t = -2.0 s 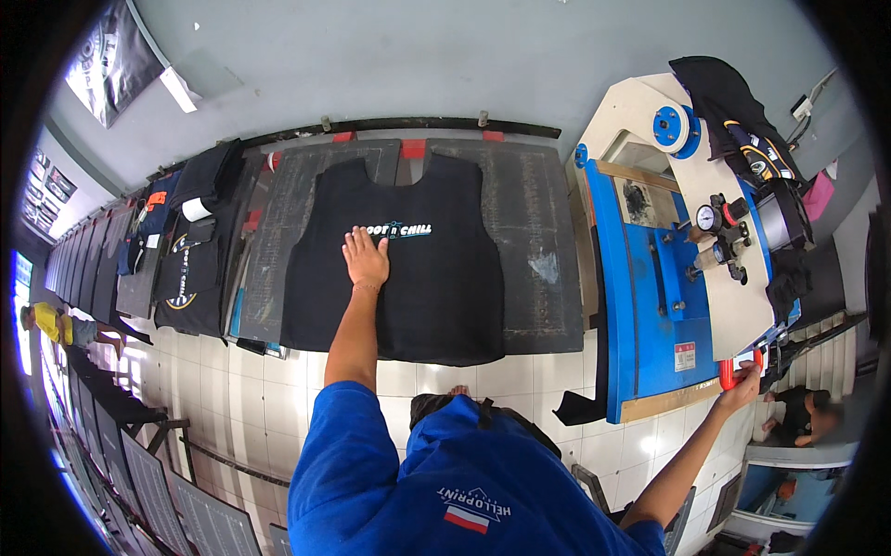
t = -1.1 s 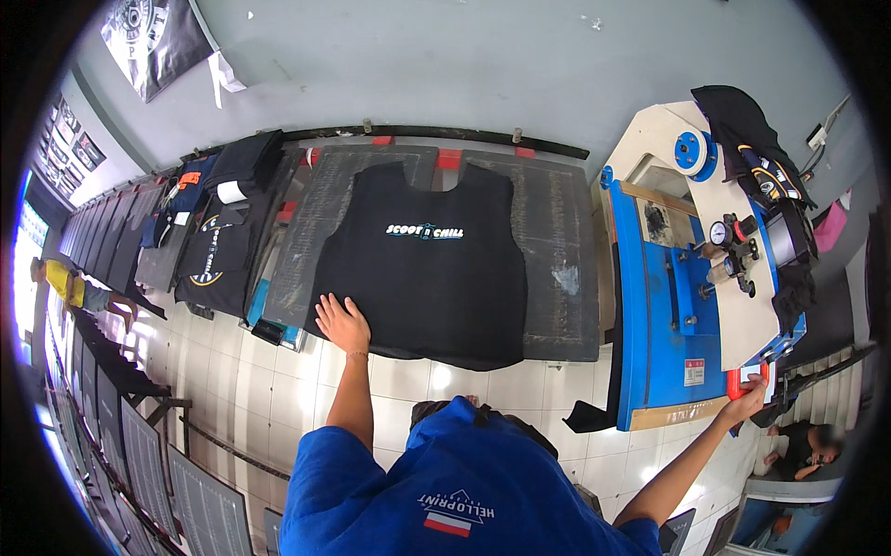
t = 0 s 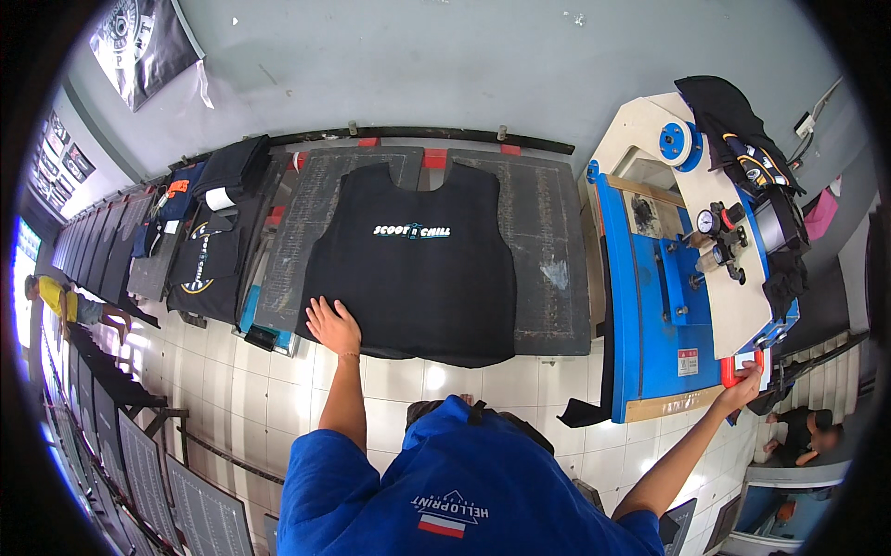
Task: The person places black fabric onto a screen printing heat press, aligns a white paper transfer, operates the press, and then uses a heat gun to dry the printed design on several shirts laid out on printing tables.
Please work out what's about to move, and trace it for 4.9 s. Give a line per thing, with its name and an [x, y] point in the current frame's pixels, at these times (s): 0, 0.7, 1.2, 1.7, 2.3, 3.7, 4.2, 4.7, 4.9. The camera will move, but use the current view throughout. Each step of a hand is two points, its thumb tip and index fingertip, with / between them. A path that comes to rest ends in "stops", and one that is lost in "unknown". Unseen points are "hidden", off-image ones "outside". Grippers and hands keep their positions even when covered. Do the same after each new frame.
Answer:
blue and cream heat press head with red handle: [691, 282] [691, 283] [693, 288] [699, 285] [717, 280] [742, 284] stops
white paper sheet: hidden hidden hidden [613, 326] [613, 326] [604, 527] outside outside outside
black printed shirt panel: [586, 410] [586, 410] [586, 410] [586, 410] [586, 410] [586, 410] [627, 339] [613, 337] [630, 340]
left hand: [336, 302]/[320, 298] [335, 303]/[320, 297] [336, 301]/[316, 296] [519, 365]/[521, 361] [533, 386]/[531, 387] [536, 339]/[532, 337] [537, 373]/[541, 394] [544, 409]/[548, 407] [552, 380]/[558, 376]
right hand: [759, 368]/[742, 369] [759, 370]/[741, 370] [759, 384]/[739, 375] [762, 364]/[745, 361] [742, 334]/[752, 332] outside outside [669, 392]/[650, 383] [702, 412]/[696, 399]

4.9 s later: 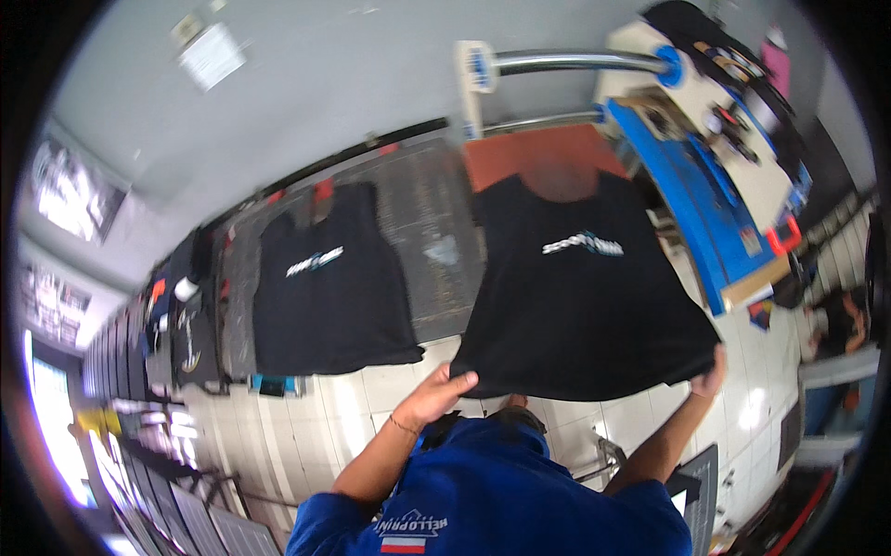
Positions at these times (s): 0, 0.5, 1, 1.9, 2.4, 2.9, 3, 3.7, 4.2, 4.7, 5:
white paper sheet: [678, 502] [678, 502] [678, 502] [678, 502] [678, 502] [627, 532] [620, 538] outside outside stops
black printed shirt panel: [585, 292] [303, 264] [225, 255] [289, 304] [350, 285] stops
black printed shirt panel: [682, 482] [682, 482] [682, 482] [682, 482] [682, 482] [682, 482] [682, 482] [604, 555] outside [632, 488] [556, 226]
left hand: [474, 375]/[488, 365] [178, 262]/[187, 252] [152, 295]/[160, 284] [278, 382]/[283, 379] [276, 376]/[274, 376] [526, 470]/[530, 467] [544, 485]/[545, 478] [589, 486]/[574, 489] [585, 477]/[582, 480] [494, 386]/[534, 283] [362, 66]/[372, 61]
right hand: [716, 345]/[705, 330] [451, 81]/[437, 90] [360, 153]/[356, 149] [444, 357]/[451, 359] [484, 380]/[494, 380] outside outside outside outside unknown

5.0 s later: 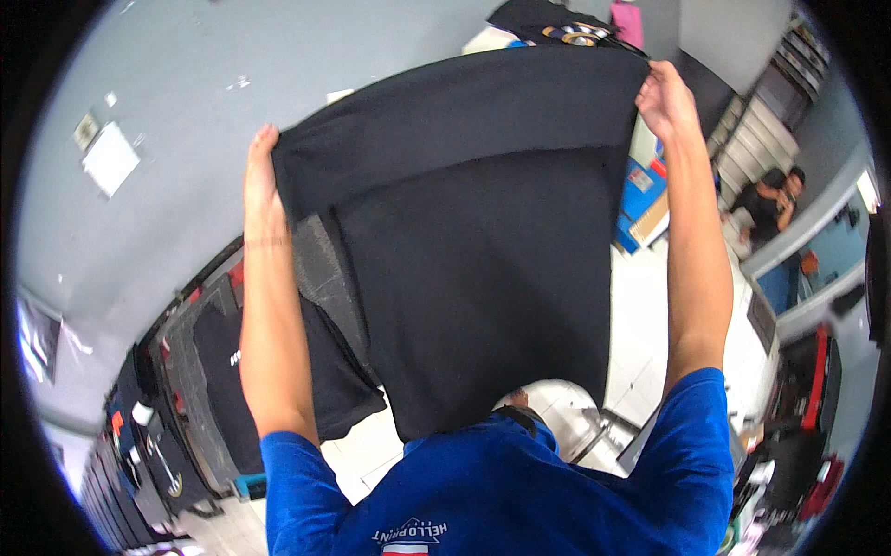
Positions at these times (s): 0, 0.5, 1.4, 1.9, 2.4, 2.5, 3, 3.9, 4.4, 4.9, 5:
blue and cream heat press head with red handle: [640, 202] [640, 202] [640, 202] [640, 202] [640, 202] [640, 202] [640, 202] [640, 202] [598, 146] [601, 150] [605, 155]
white paper sheet: outside outside outside outside outside outside outside [480, 261] [464, 244] [477, 234] [477, 234]
black printed shirt panel: [473, 236] [524, 235] [508, 278] [506, 286] [490, 271] stops
left hand: [270, 129]/[277, 123] [373, 318]/[364, 314] [482, 425]/[487, 428] [488, 413]/[485, 415] [457, 409]/[453, 405] [470, 408]/[467, 404] [531, 409]/[528, 406] [463, 300]/[463, 296] [441, 278]/[428, 286] [494, 296]/[480, 290] [562, 289]/[549, 277]
right hand: [649, 60]/[646, 66] [658, 181]/[656, 178] [630, 320]/[628, 313] [630, 328]/[631, 326] [649, 512]/[650, 514] outside outside [544, 280]/[538, 262] [672, 182]/[678, 172] [647, 194]/[661, 186] [652, 203]/[667, 190]

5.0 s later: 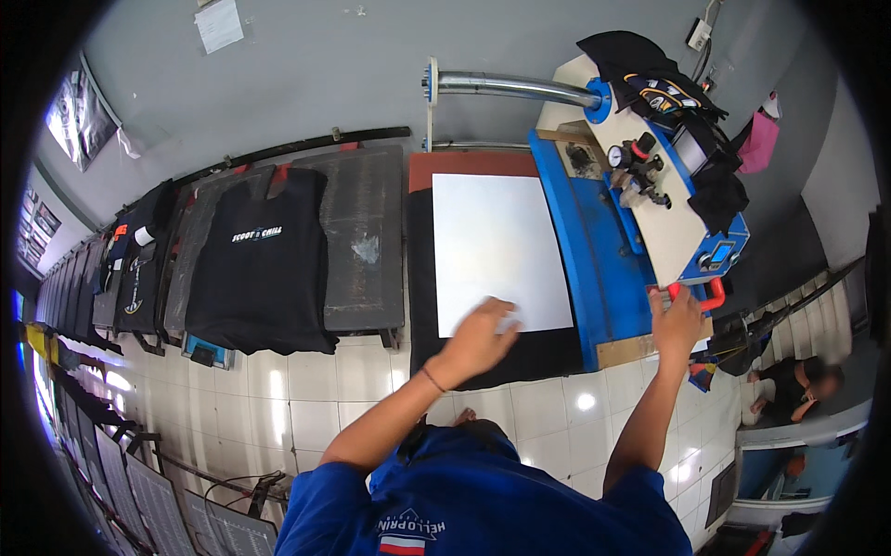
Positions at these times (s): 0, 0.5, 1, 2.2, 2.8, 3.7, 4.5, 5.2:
blue and cream heat press head with red handle: [629, 222] [626, 221] [628, 224] [554, 238] stops
black printed shirt panel: hidden hidden hidden [94, 459] [94, 459] [94, 459] hidden [76, 450]
left hand: [517, 327]/[513, 309] [666, 339]/[663, 287] [662, 335]/[662, 290] [285, 426]/[289, 413] [159, 446]/[164, 443] [89, 449]/[98, 461] unknown
right hand: [657, 294]/[680, 289] [715, 292]/[730, 265] [715, 290]/[728, 263] [298, 340]/[294, 332] [117, 393]/[119, 394] [68, 416]/[73, 417] unknown

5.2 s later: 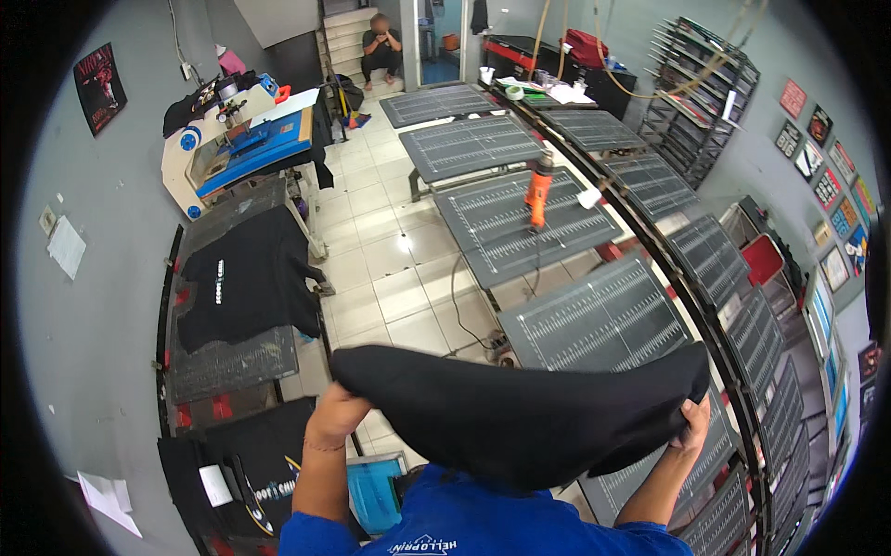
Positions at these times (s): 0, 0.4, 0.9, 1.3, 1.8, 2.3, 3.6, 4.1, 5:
black printed shirt panel: [522, 410] [452, 236] [417, 123] [438, 81] [427, 113] [429, 130] [362, 129] stops
left hand: [379, 395]/[384, 360] [336, 247]/[336, 235] [336, 100]/[345, 99] [379, 53]/[386, 53] [374, 121]/[376, 121] [368, 164]/[369, 168] [333, 269]/[334, 276] [333, 290]/[338, 295] [337, 275]/[338, 285]
right hand: [688, 404]/[687, 368] [583, 233]/[579, 215] [519, 94]/[510, 96] [507, 50]/[503, 53] [491, 130]/[501, 135] [493, 175]/[494, 178] [351, 102]/[354, 99] [286, 101]/[288, 102] [283, 104]/[284, 106]

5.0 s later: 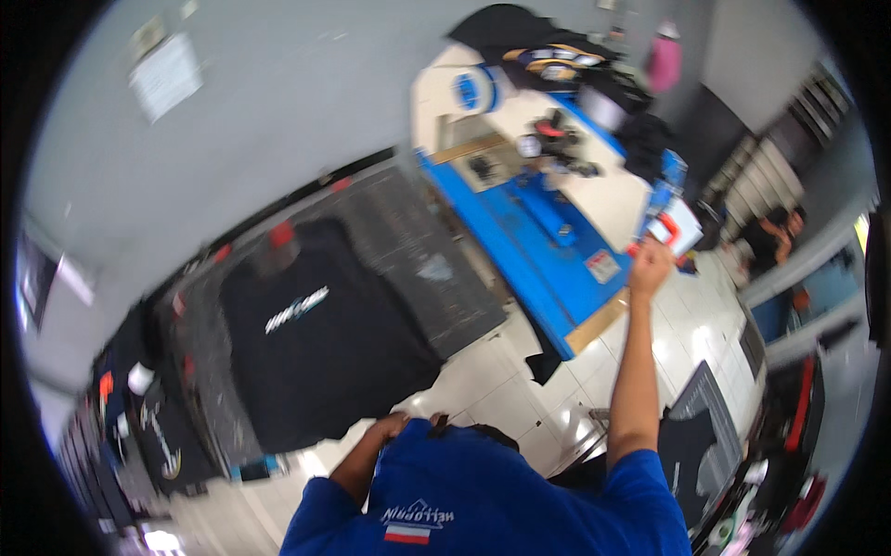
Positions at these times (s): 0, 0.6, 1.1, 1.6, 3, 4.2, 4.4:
blue and cream heat press head with red handle: [557, 202] [556, 197] [559, 201] [563, 204] [559, 208] [578, 184] [586, 185]
black printed shirt panel: [323, 341] [323, 341] [316, 337] [317, 343] [342, 328] [313, 342] [313, 342]
left hand: [410, 429]/[403, 428] [284, 424]/[267, 423] [365, 417]/[362, 408] [374, 452]/[379, 447] [316, 230]/[309, 213] [456, 305]/[459, 306] [474, 317]/[476, 316]
right hand: [645, 240]/[642, 243] [651, 233]/[647, 237] [653, 229]/[653, 234] [654, 231]/[655, 235] [657, 252]/[654, 258] [654, 212]/[654, 221] [645, 209]/[648, 213]

